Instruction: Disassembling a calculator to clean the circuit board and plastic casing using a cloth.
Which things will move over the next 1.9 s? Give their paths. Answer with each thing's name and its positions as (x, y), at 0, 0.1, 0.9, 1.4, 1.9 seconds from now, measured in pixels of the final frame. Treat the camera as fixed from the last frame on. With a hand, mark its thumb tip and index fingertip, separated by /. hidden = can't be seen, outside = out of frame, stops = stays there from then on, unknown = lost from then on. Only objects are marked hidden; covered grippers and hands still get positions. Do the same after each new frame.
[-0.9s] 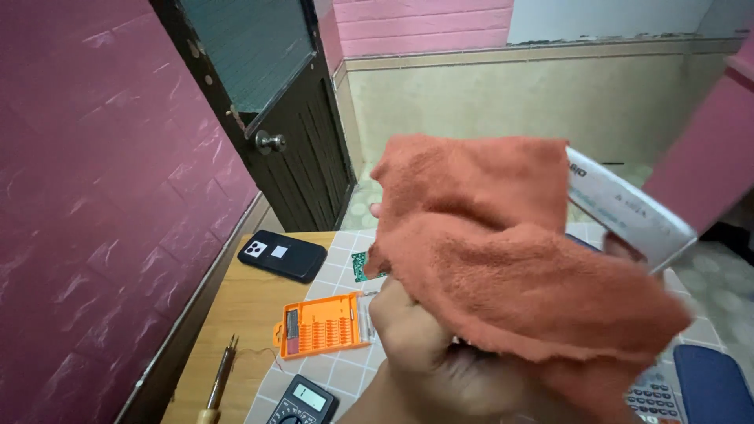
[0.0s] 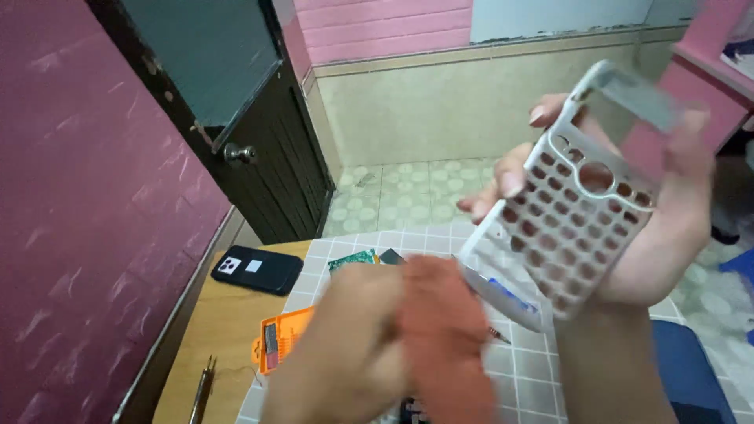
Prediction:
orange cloth: (445, 336) (390, 312) (422, 287) (409, 300) (400, 277)
white calculator front casing: (573, 206) (578, 205) (469, 240) (473, 244) (462, 239)
left hand: (452, 299)/(439, 306) (427, 246)/(437, 238) (420, 251)/(391, 279) (411, 255)/(391, 288) (394, 244)/(370, 277)
right hand: (678, 120)/(543, 131) (721, 136)/(536, 135) (504, 168)/(388, 219) (506, 166)/(392, 223) (476, 177)/(460, 215)

